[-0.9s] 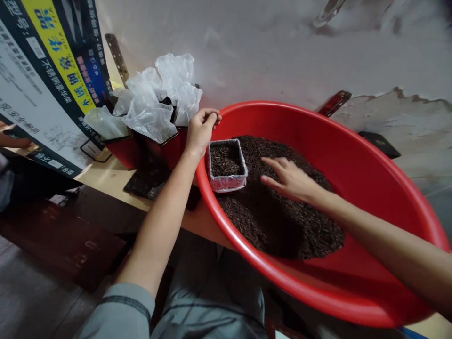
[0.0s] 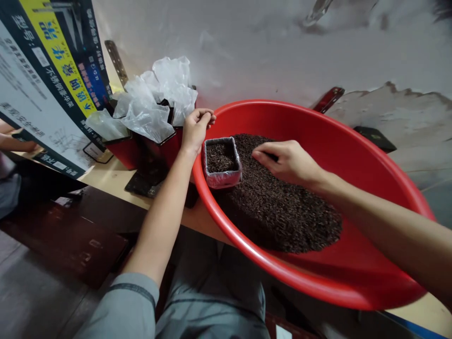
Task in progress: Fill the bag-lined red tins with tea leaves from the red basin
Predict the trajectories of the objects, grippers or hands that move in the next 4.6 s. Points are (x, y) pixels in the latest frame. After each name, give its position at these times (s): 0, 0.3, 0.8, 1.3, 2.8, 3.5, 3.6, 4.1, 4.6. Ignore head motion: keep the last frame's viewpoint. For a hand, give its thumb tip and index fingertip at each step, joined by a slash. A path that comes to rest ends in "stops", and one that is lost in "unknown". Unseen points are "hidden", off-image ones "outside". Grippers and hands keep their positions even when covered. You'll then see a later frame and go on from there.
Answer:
red square tea tin: (222, 167) (222, 167) (222, 167) (222, 167) (222, 167) (237, 177) (240, 177) (235, 177) (236, 178)
clear plastic liner bag: (223, 178) (223, 178) (223, 178) (223, 178) (223, 178) (234, 178) (237, 177) (231, 172) (233, 173)
left hand: (210, 114)/(212, 115) (207, 113)/(210, 114) (206, 114)/(209, 114) (210, 112)/(210, 114) (194, 96)/(206, 110) (248, 143)/(236, 129) (251, 141)/(236, 125) (245, 125)/(231, 138) (242, 140)/(225, 128)
right hand: (252, 156)/(249, 161) (207, 152)/(211, 152) (206, 155)/(206, 153) (257, 207)/(257, 197) (214, 143)/(213, 144) (249, 197)/(251, 180) (250, 198)/(252, 180) (250, 198)/(253, 181) (253, 200)/(252, 181)

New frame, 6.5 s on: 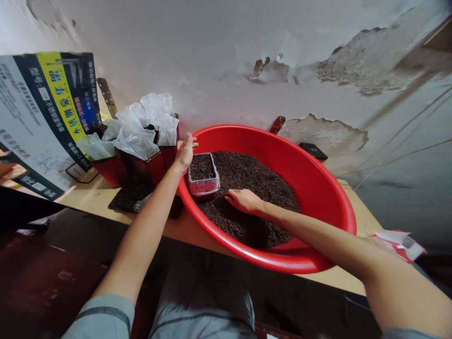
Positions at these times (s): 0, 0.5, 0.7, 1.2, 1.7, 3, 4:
left hand: (185, 129)/(197, 137) (178, 129)/(195, 136) (177, 130)/(195, 136) (182, 130)/(194, 136) (220, 162)/(209, 148) (170, 134)/(183, 136) (162, 138)/(182, 139)
right hand: (225, 198)/(229, 199) (186, 168)/(192, 165) (184, 171)/(188, 165) (198, 149)/(201, 146) (233, 195)/(235, 187) (184, 153)/(192, 157) (184, 150)/(188, 155)

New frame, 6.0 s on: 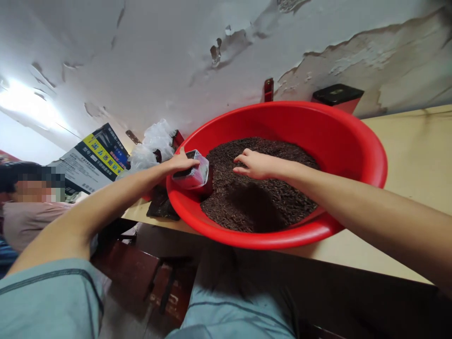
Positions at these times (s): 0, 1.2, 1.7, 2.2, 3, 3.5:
red square tea tin: (194, 176) (237, 160) (236, 166) stops
clear plastic liner bag: (196, 172) (237, 161) (233, 141) (235, 137) (231, 136) (236, 135)
left hand: (199, 163)/(186, 148) (212, 143)/(215, 150) (213, 134)/(219, 127) (202, 136)/(204, 130) (210, 127)/(200, 124) (212, 130)/(211, 130)
right hand: (233, 171)/(234, 163) (252, 155)/(249, 158) (260, 134)/(263, 120) (283, 112)/(284, 93) (258, 118)/(286, 117) (253, 125)/(265, 125)

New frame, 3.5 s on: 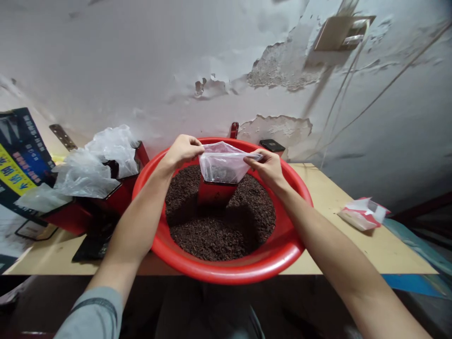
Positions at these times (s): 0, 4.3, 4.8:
clear plastic liner bag: (225, 164) (215, 162) (222, 178)
left hand: (202, 154)/(203, 155) (222, 182)/(220, 153) (219, 187)/(225, 170)
right hand: (242, 159)/(248, 160) (216, 164)/(219, 157) (222, 174)/(204, 161)

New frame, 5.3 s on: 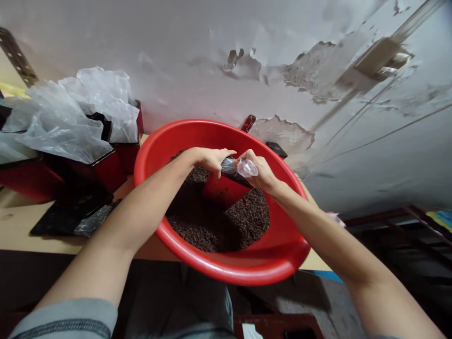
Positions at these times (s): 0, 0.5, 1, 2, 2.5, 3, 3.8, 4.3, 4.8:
clear plastic liner bag: (239, 167) (237, 169) (239, 170) (238, 173) (234, 170) (231, 167) (241, 179) hidden hidden
black square tin lid: hidden hidden hidden hidden (127, 224) (120, 202) (238, 165) (239, 171) (229, 168)
left hand: (218, 179)/(238, 152) (229, 177)/(241, 159) (234, 168)/(231, 171) (221, 180)/(232, 177) (114, 210)/(118, 193) (109, 222)/(124, 187) (237, 181)/(248, 160) (235, 190)/(254, 166) (243, 160)/(236, 154)
right hand: (236, 168)/(234, 163) (250, 180)/(243, 181) (252, 183)/(243, 187) (229, 172)/(226, 162) unknown

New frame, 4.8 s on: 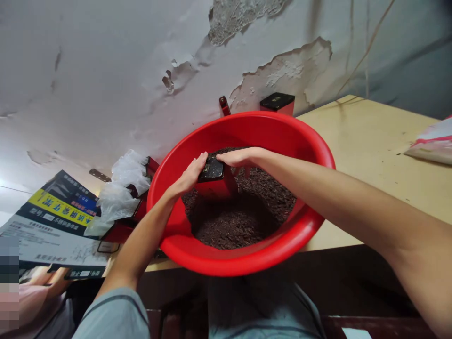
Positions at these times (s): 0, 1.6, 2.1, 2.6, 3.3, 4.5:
red square tea tin: (215, 182) (317, 106) (293, 115) stops
black square tin lid: (212, 169) (318, 90) (291, 110) stops
red square tea tin with liner: (126, 223) (126, 223) (126, 223) (126, 223) hidden (212, 179)
left hand: (206, 160)/(210, 153) (205, 173)/(200, 160) (205, 182)/(202, 171) (181, 165)/(175, 150) (166, 240)/(162, 233) (191, 165)/(199, 161)
right hand: (213, 157)/(216, 163) (298, 117)/(336, 89) unknown

